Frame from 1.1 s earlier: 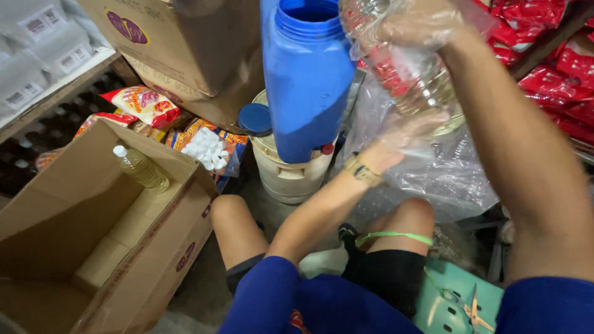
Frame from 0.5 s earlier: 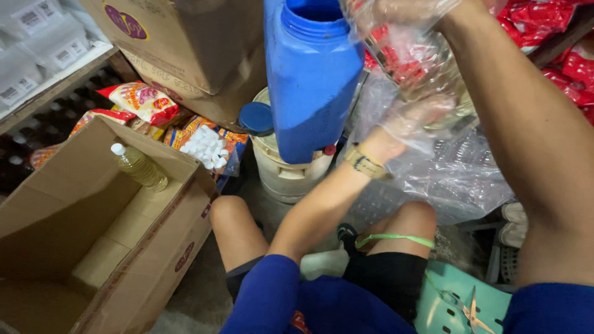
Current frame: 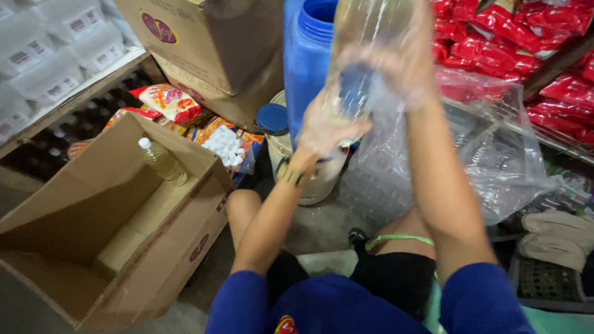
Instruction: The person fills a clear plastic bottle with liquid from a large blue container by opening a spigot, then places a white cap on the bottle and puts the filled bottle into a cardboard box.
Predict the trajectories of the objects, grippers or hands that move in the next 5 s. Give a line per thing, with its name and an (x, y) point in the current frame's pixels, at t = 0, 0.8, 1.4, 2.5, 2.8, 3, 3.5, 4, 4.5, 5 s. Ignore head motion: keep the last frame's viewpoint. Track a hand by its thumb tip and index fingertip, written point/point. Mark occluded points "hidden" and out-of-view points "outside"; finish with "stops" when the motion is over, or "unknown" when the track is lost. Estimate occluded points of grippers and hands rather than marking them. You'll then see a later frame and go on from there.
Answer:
clear plastic bottle of yellow liquid: (367, 51) (305, 138) (202, 156) (228, 163) (228, 167) (234, 162) (237, 162) (232, 167) (268, 165) (275, 166)
left hand: (361, 124)/(344, 78) (329, 195)/(318, 169) (251, 209)/(221, 185) (250, 200)/(229, 182) (251, 197)/(235, 181) (255, 202)/(230, 176) (256, 201)/(221, 173) (256, 197)/(226, 174) (244, 184)/(245, 180) (244, 162)/(240, 159)
right hand: (352, 58)/outside (317, 189)/(352, 87) (211, 217)/(204, 147) (221, 200)/(218, 154) (223, 192)/(225, 149) (228, 188)/(232, 146) (229, 188)/(230, 152) (232, 199)/(243, 154) (260, 191)/(276, 150) (262, 190)/(275, 149)

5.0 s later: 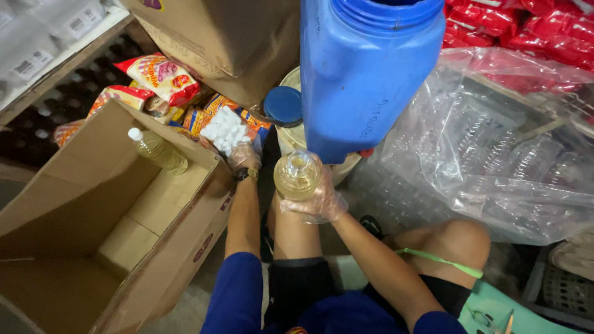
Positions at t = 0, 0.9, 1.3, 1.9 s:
right hand: (282, 205)/(298, 155) (283, 206)/(294, 168) (280, 209)/(288, 176) (279, 209)/(291, 166)

